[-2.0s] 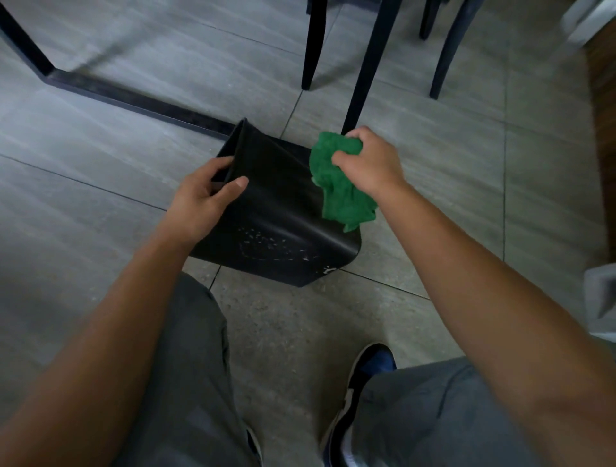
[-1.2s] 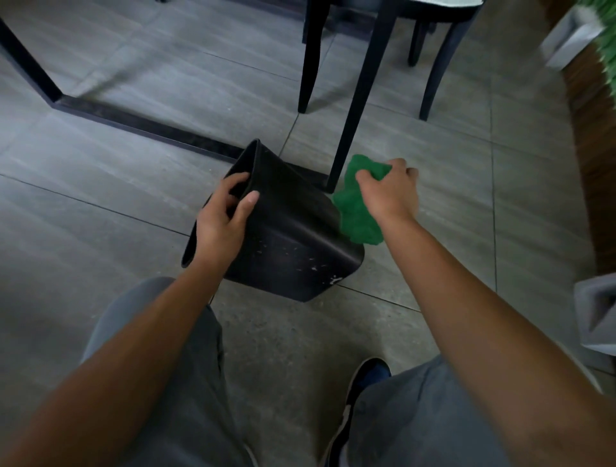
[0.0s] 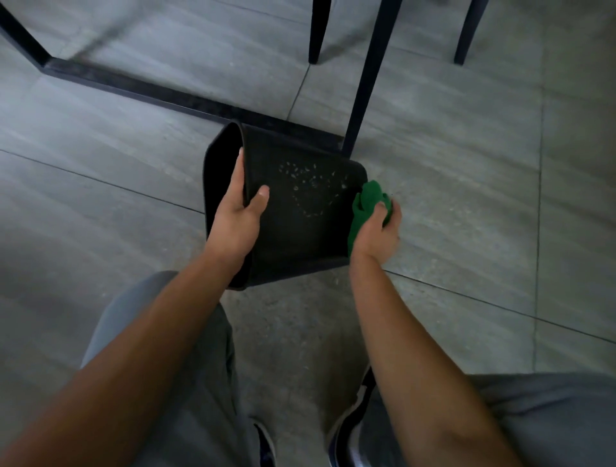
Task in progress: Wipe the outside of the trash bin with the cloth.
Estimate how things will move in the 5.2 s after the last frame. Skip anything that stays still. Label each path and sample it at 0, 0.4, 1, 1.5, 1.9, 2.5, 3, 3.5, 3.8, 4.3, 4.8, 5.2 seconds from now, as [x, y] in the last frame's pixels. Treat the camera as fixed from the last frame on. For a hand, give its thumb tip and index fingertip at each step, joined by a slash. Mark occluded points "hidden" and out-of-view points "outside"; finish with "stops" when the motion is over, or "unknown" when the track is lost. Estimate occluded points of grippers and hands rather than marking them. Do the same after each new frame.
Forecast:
black trash bin: [285, 207] [287, 212] [286, 221] [284, 222] [284, 224] [284, 225] [284, 220] [281, 221] [284, 222] [286, 225] [291, 224] [294, 227]
green cloth: [367, 214] [378, 216] [278, 183] [317, 198] [361, 212] [357, 225] [348, 227] [354, 231] [385, 213] [342, 225] [362, 247] [303, 199]
left hand: [264, 188]/[244, 147] [246, 175]/[248, 150] [248, 168]/[256, 162] [259, 171]/[258, 165] [256, 183]/[256, 169] [251, 187]/[252, 170] [247, 182]/[250, 164] [248, 182]/[248, 164] [251, 183]/[251, 165] [256, 185]/[260, 167] [265, 184]/[269, 166] [257, 171]/[274, 179]
right hand: [385, 204]/[394, 198] [404, 195]/[382, 201] [272, 187]/[276, 172] [305, 201]/[314, 185] [355, 213]/[367, 205] [356, 215]/[368, 205] [368, 209]/[377, 197] [356, 219]/[383, 209] [424, 196]/[409, 200] [364, 196]/[349, 204] [362, 223]/[384, 226] [262, 183]/[277, 169]

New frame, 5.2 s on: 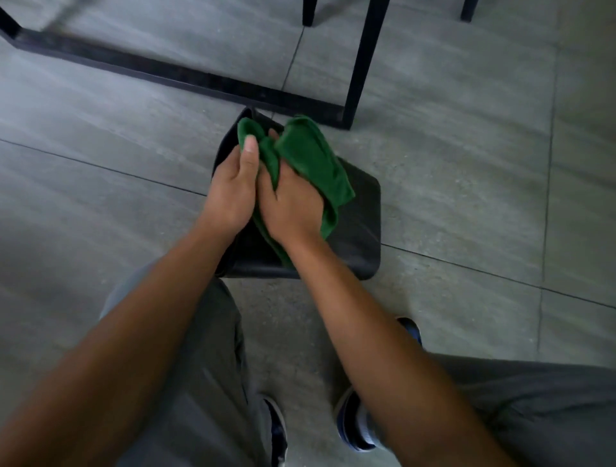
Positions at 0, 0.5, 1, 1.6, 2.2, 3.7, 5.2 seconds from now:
black trash bin: [295, 204] [293, 208] [278, 202] [276, 204] [282, 213] [282, 205] [273, 198]
green cloth: [303, 173] [327, 174] [350, 192] [336, 212] [310, 157] [265, 194] [357, 227]
left hand: [253, 144]/[271, 153] [265, 154]/[268, 154] [250, 151]/[253, 146] [254, 144]/[263, 149] [265, 156]/[258, 155] [225, 137]/[245, 167] [250, 170]/[222, 127]
right hand: [258, 158]/[274, 142] [306, 156]/[321, 155] [335, 177]/[350, 171] [301, 179]/[314, 156] [275, 146]/[281, 130] [254, 194]/[268, 177] [374, 189]/[377, 194]

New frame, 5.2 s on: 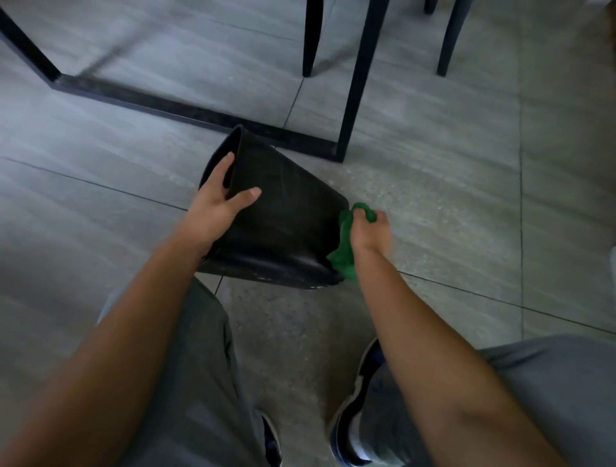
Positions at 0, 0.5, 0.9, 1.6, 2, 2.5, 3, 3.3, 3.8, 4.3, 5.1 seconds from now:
black trash bin: [274, 214] [276, 209] [276, 207] [288, 206] [294, 190] [291, 192] [289, 197] [295, 199] [298, 231] [296, 216] [288, 206]
green cloth: [347, 243] [337, 232] [332, 214] [363, 215] [374, 200] [336, 192] [346, 202] [386, 163] [369, 175] [338, 168] [264, 206]
left hand: [256, 188]/[234, 154] [261, 187]/[236, 162] [252, 187]/[249, 169] [260, 227]/[270, 197] [258, 209]/[255, 157] [276, 191]/[280, 159] [280, 203]/[286, 172] [265, 180]/[275, 156] [268, 201]/[270, 153] [262, 172]/[273, 171] [220, 156]/[247, 163]
right hand: [361, 209]/[365, 214] [351, 198]/[352, 201] [336, 184]/[350, 184] [379, 186]/[378, 194] [388, 171]/[388, 178] [336, 159]/[339, 161] [359, 175]/[369, 179] [404, 134]/[391, 145] [374, 146]/[367, 156] [333, 137]/[337, 144] [258, 176]/[265, 157]

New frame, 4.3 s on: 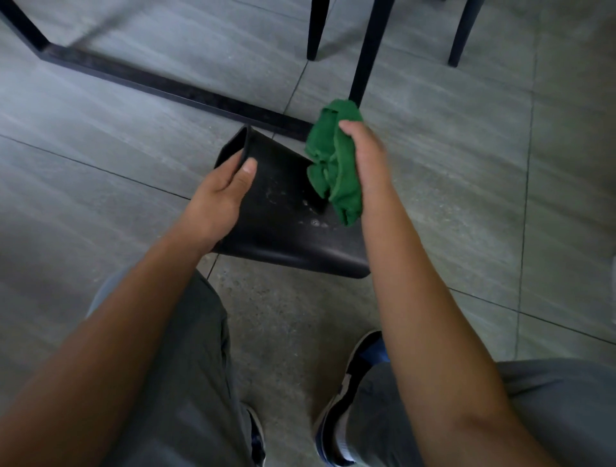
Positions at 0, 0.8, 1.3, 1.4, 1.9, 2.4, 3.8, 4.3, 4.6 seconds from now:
black trash bin: [289, 210] [280, 199] [268, 200] [263, 201] [263, 202] [263, 202] [287, 204] [277, 202] [277, 203]
green cloth: [337, 160] [256, 196] [349, 210] [342, 211] [277, 193] [290, 190] [253, 188] [387, 140] [326, 188]
left hand: [253, 160]/[266, 160] [208, 140]/[237, 150] [210, 158]/[223, 154] [202, 155]/[211, 150] [198, 156]/[210, 157] [194, 149]/[212, 158] [214, 148]/[231, 166] [212, 147]/[230, 160] [214, 145]/[232, 158]
right hand: [333, 126]/[337, 134] [250, 164]/[259, 144] [360, 175]/[361, 174] [352, 177]/[358, 176] [270, 152]/[276, 139] [281, 155]/[292, 140] [256, 172]/[282, 124] [414, 117]/[396, 105] [324, 154]/[318, 168]

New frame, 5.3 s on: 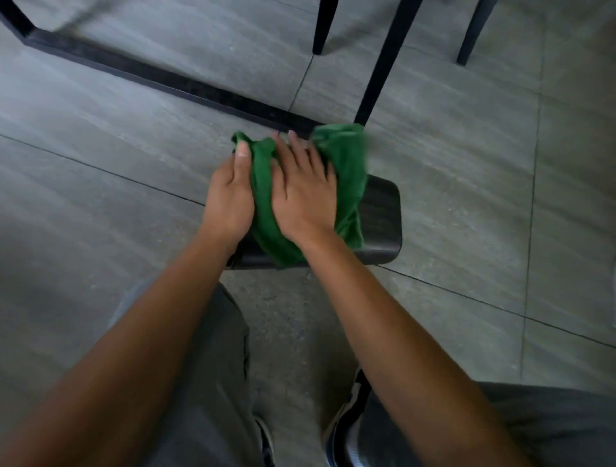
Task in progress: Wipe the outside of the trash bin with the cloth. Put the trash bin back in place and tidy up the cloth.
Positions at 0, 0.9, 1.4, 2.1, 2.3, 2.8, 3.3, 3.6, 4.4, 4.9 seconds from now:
black trash bin: [312, 210] [287, 212] [283, 210] [284, 211] [279, 201] [290, 183] [292, 184] [294, 181] [299, 152] [305, 70]
green cloth: [303, 193] [325, 202] [331, 214] [369, 219] [401, 227] [368, 177] [373, 199] [384, 197] [383, 228] [432, 180]
left hand: [245, 144]/[269, 171] [257, 147]/[258, 179] [239, 145]/[245, 179] [216, 138]/[228, 171] [221, 120]/[238, 143] [343, 161]/[344, 121] [207, 182]/[199, 184] [211, 188]/[213, 182] [217, 152]/[224, 153] [227, 95]/[208, 91]
right hand: [272, 159]/[279, 135] [336, 168]/[343, 155] [329, 177]/[327, 188] [378, 213]/[392, 210] [411, 207]/[423, 204] [326, 81]/[348, 92] [343, 111]/[363, 125] [352, 113]/[364, 130] [372, 177]/[374, 184] [411, 91]/[418, 141]

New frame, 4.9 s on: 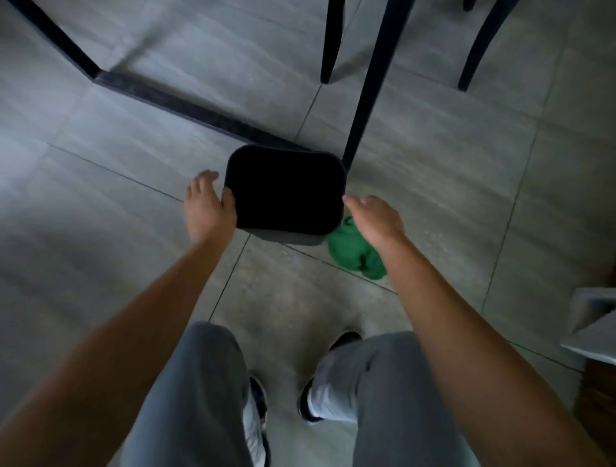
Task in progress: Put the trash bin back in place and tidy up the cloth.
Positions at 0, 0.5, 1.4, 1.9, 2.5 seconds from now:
green cloth: [355, 249] hidden hidden hidden outside

